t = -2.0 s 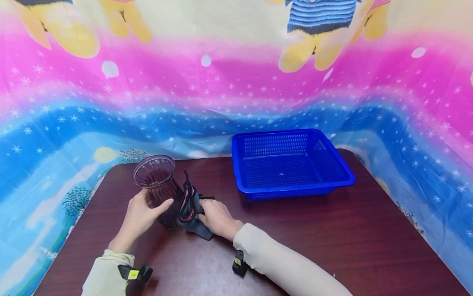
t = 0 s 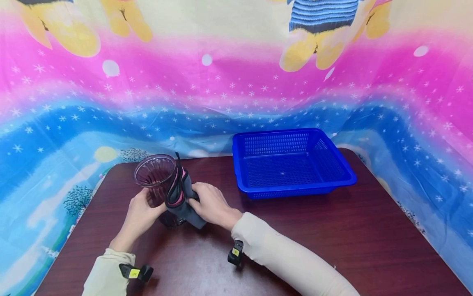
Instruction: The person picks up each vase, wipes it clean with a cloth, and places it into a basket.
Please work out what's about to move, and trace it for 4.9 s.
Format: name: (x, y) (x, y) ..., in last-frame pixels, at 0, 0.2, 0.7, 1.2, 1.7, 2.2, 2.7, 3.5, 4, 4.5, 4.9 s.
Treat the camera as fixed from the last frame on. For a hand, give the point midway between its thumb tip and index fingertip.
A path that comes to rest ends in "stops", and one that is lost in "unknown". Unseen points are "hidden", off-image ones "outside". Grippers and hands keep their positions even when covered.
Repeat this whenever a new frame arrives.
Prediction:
dark gray and pink cloth: (181, 196) (180, 193) (179, 190) (182, 193) (189, 205) (192, 208) stops
right hand: (190, 199) (189, 198) (187, 194) (189, 198) (198, 209) (201, 213) stops

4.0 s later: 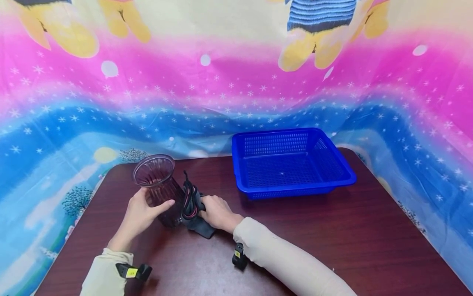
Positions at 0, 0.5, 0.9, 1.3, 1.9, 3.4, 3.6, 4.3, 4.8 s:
dark gray and pink cloth: (193, 208) (193, 207) (193, 208) (193, 208) (192, 208) (179, 194) (177, 191) (179, 193) (186, 203)
right hand: (201, 213) (200, 213) (201, 213) (200, 213) (199, 214) (188, 199) (186, 195) (186, 198) (195, 208)

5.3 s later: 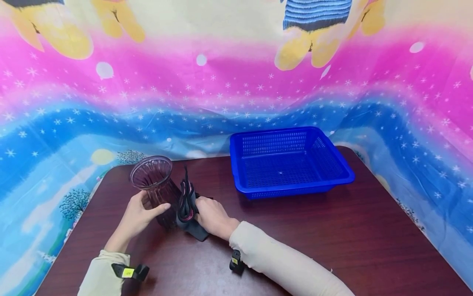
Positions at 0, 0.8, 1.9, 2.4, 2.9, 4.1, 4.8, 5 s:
dark gray and pink cloth: (188, 209) (188, 211) (182, 203) (175, 192) (174, 190) (185, 203) (189, 207) (189, 208)
right hand: (197, 215) (198, 217) (190, 207) (185, 198) (182, 195) (196, 208) (198, 213) (199, 214)

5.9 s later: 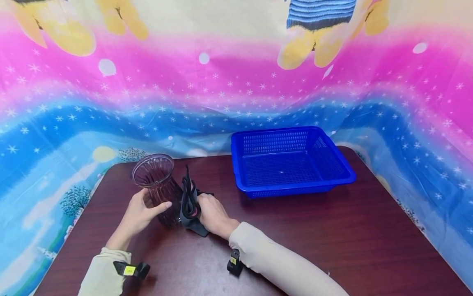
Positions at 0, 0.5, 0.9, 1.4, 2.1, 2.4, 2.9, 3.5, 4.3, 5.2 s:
dark gray and pink cloth: (190, 206) (186, 202) (182, 195) (177, 190) (180, 192) (183, 197) (188, 203) (190, 206) (189, 206) (179, 192)
right hand: (198, 212) (194, 207) (189, 200) (185, 194) (187, 197) (190, 202) (196, 209) (199, 212) (198, 211) (184, 197)

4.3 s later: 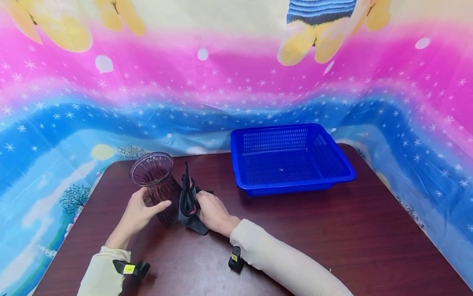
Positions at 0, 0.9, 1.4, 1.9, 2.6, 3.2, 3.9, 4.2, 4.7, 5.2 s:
dark gray and pink cloth: (188, 204) (178, 191) (176, 187) (179, 189) (186, 200) (190, 204) (190, 205) (189, 203) (185, 199) (179, 191)
right hand: (197, 209) (184, 195) (181, 190) (183, 193) (190, 204) (195, 208) (195, 210) (194, 206) (188, 201) (183, 193)

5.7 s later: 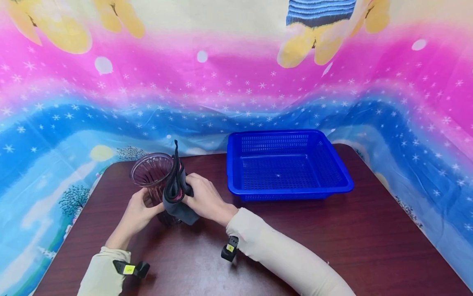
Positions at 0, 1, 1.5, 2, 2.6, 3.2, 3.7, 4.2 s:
dark gray and pink cloth: (176, 189) (182, 194) (187, 203) (190, 205) (190, 206) (188, 205) (183, 198) (178, 191)
right hand: (179, 192) (186, 198) (192, 207) (197, 211) (198, 212) (192, 208) (187, 201) (182, 194)

